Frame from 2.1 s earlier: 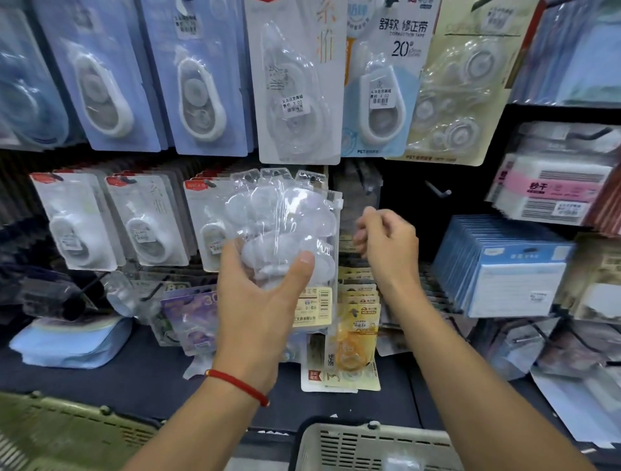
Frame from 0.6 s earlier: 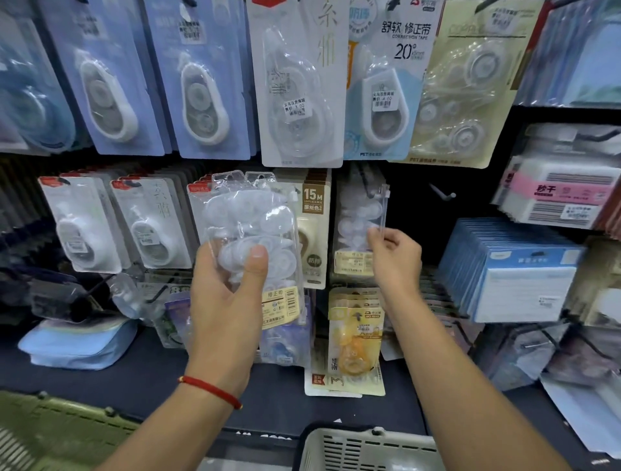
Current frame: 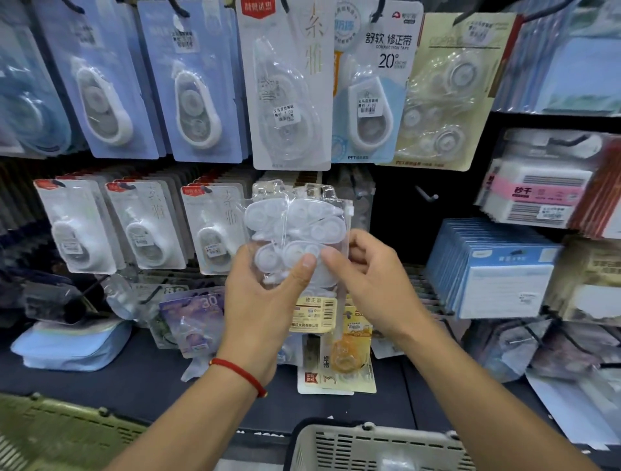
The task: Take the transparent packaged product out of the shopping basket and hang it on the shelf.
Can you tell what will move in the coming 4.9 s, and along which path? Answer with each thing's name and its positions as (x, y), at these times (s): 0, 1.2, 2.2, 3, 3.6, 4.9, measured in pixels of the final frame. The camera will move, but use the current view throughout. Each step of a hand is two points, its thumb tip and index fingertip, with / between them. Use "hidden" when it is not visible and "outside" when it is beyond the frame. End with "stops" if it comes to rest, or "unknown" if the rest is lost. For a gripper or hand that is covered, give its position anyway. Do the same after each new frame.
clear correction tape pack: (315, 254) (353, 238) hidden hidden hidden hidden
clear correction tape pack: (266, 238) (262, 258) (359, 257) (352, 224) (352, 217) (348, 264)
left hand: (313, 258)/(288, 242) (264, 257)/(262, 246) (340, 276)/(328, 254) (303, 299)/(306, 242) (298, 308)/(305, 245) outside
right hand: (324, 248)/(320, 249) (363, 245)/(363, 247) (371, 236)/(365, 248) (363, 224)/(373, 230) (362, 269)/(343, 227) outside

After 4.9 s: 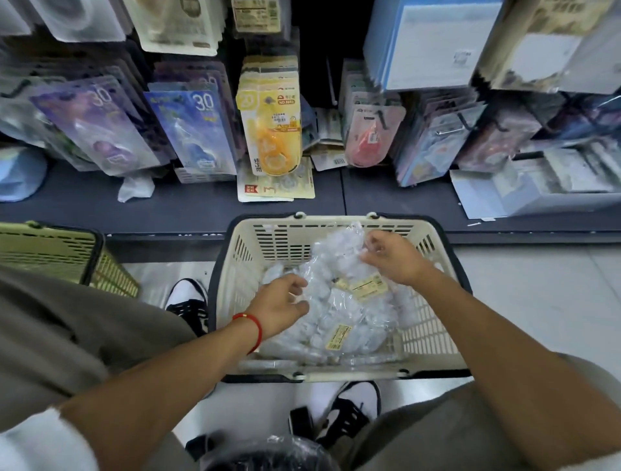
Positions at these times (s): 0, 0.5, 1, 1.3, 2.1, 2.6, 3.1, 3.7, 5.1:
clear correction tape pack: (344, 257) (284, 277) (278, 276) (274, 308) (224, 243) (249, 255) (240, 260) (233, 226) outside
clear correction tape pack: hidden (348, 311) (334, 261) (299, 284) (260, 247) (267, 259) hidden hidden outside
clear correction tape pack: hidden hidden hidden hidden (332, 281) (284, 263) (286, 273) (283, 242) outside
clear correction tape pack: hidden hidden hidden hidden hidden hidden (330, 288) (290, 214) outside
left hand: (308, 303)/(308, 285) (282, 286)/(283, 268) (275, 262)/(274, 266) (303, 299)/(296, 284) (244, 283)/(247, 264) (283, 278)/(273, 259) (275, 291)/(268, 272) (282, 256)/(277, 243) outside
right hand: (362, 256)/(370, 256) (358, 321)/(356, 310) (343, 255)/(336, 239) (310, 286)/(322, 269) (338, 266)/(341, 273) (297, 263)/(282, 249) (341, 316)/(338, 282) (307, 253)/(305, 240) outside

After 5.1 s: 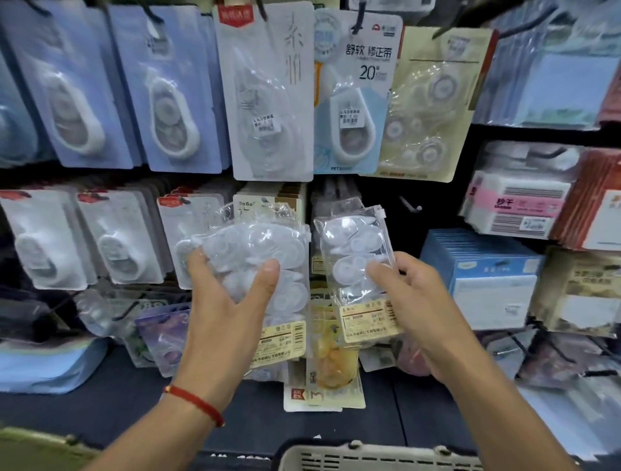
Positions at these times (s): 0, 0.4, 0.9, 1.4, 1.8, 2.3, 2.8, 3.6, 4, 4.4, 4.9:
clear correction tape pack: (223, 254) (209, 247) (215, 255) (251, 264) (213, 251) (200, 248) (200, 245) (214, 251) (258, 270) (247, 284) (257, 280)
clear correction tape pack: (277, 286) (263, 275) (265, 277) (267, 278) (269, 279) (264, 273) (266, 275) (270, 278) (318, 295) (349, 273) (338, 246)
clear correction tape pack: (279, 289) (264, 281) (270, 289) (312, 292) (348, 278) (341, 263) (358, 276) (336, 231) (336, 231) hidden hidden
clear correction tape pack: (359, 274) (348, 270) (339, 228) (339, 228) hidden hidden hidden hidden hidden hidden hidden
left hand: (273, 256)/(226, 236) (255, 247)/(212, 234) (267, 256)/(217, 235) (293, 264)/(258, 242) (250, 250)/(211, 237) (242, 246)/(204, 237) (244, 248)/(204, 237) (250, 249)/(212, 236) (293, 269)/(257, 250) (256, 258)/(223, 237) (260, 280)/(241, 252)
right hand: (368, 262)/(359, 270) (365, 254)/(348, 264) (355, 276)/(365, 265) (323, 290)/(315, 282) (359, 261)/(355, 264) (362, 259)/(356, 250) (379, 266)/(373, 269) (364, 280)/(371, 276) (328, 279)/(331, 275) (364, 257)/(349, 251) (369, 261)/(370, 247)

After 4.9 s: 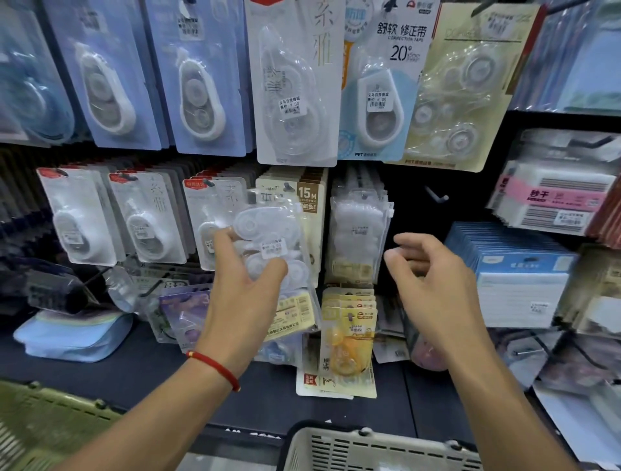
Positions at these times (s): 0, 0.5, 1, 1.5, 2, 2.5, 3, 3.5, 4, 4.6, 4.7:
clear correction tape pack: (277, 264) (369, 262) (363, 259) (356, 225) (354, 246) stops
clear correction tape pack: hidden hidden hidden hidden hidden hidden hidden hidden outside (380, 334) (371, 305)
clear correction tape pack: hidden hidden hidden hidden hidden hidden hidden hidden outside (317, 322) (306, 292)
clear correction tape pack: hidden hidden hidden hidden hidden hidden outside outside outside (298, 308) (291, 278)
left hand: (281, 263)/(263, 234) (339, 289)/(331, 251) (334, 283)/(326, 246) (294, 289)/(305, 236) (301, 340)/(320, 291) outside outside outside outside/(340, 469) (327, 351)/(313, 302) (316, 313)/(302, 269)
right hand: (389, 250)/(391, 236) (392, 241)/(380, 240) (395, 232)/(378, 228) (351, 284)/(340, 235) (385, 327)/(371, 304) outside outside outside outside/(375, 470) (391, 327)/(380, 319) (381, 296)/(374, 297)

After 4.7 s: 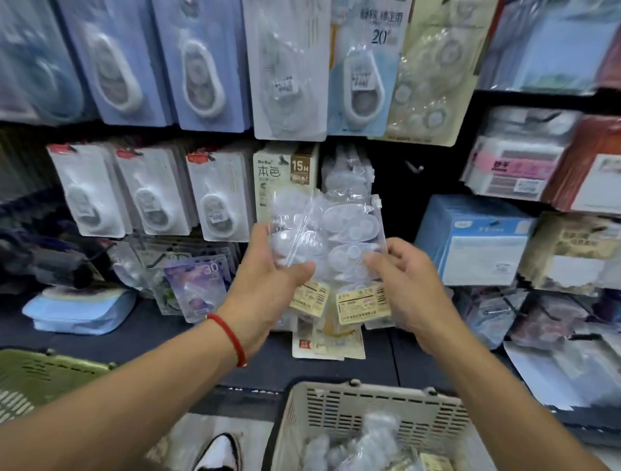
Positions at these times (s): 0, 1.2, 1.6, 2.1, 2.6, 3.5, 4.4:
clear correction tape pack: (356, 257) (350, 218) (354, 181) hidden hidden hidden hidden
clear correction tape pack: (301, 251) (273, 210) (312, 234) (352, 221) (348, 203) (356, 253) (356, 253)
clear correction tape pack: (287, 238) (242, 196) (272, 215) (280, 231) (276, 234) (412, 229) (410, 229)
left hand: (309, 268)/(297, 230) (271, 231)/(244, 189) (311, 251)/(281, 214) (292, 252)/(282, 214) (287, 247)/(279, 217) (364, 257)/(366, 218) (352, 275)/(363, 233)
right hand: (364, 249)/(359, 253) (359, 206)/(354, 218) (326, 222)/(323, 236) (370, 202)/(361, 211) (361, 237)/(369, 213) (425, 219)/(426, 214) (430, 230)/(435, 222)

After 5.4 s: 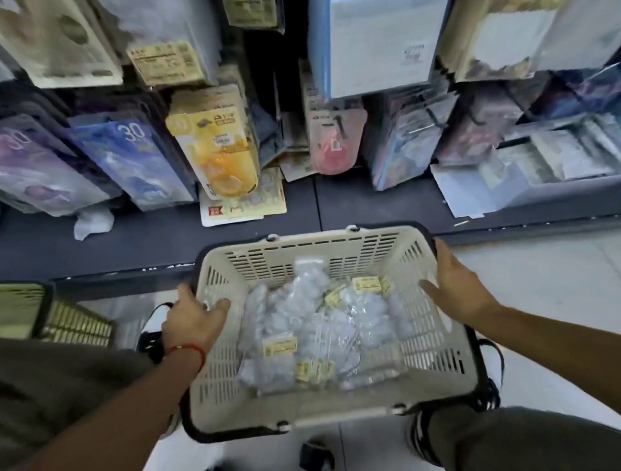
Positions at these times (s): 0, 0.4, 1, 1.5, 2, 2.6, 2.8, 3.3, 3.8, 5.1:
clear correction tape pack: hidden hidden (334, 311) (238, 275) (235, 284) (225, 264) (234, 284) (243, 290) (244, 289) outside
clear correction tape pack: hidden hidden hidden hidden (308, 288) (250, 272) (250, 275) (260, 279) (259, 279) outside
clear correction tape pack: hidden hidden hidden hidden hidden hidden (318, 340) (318, 340) (321, 327) outside
beige shopping basket: (332, 330) (378, 318) stops
left hand: (224, 301)/(199, 302) (267, 295)/(244, 294) (258, 287)/(242, 261) (244, 278)/(237, 261) (236, 271)/(232, 269) (258, 272)/(250, 263) (255, 272)/(241, 264) (258, 267)/(255, 265) (256, 267)/(254, 265) outside
right hand: (422, 281)/(438, 239) (453, 276)/(461, 230) (335, 328)/(333, 317) (293, 285)/(297, 304) (329, 306)/(335, 307) (283, 311)/(280, 289) (347, 305)/(333, 288) (341, 332)/(324, 296) (335, 320)/(332, 293) outside

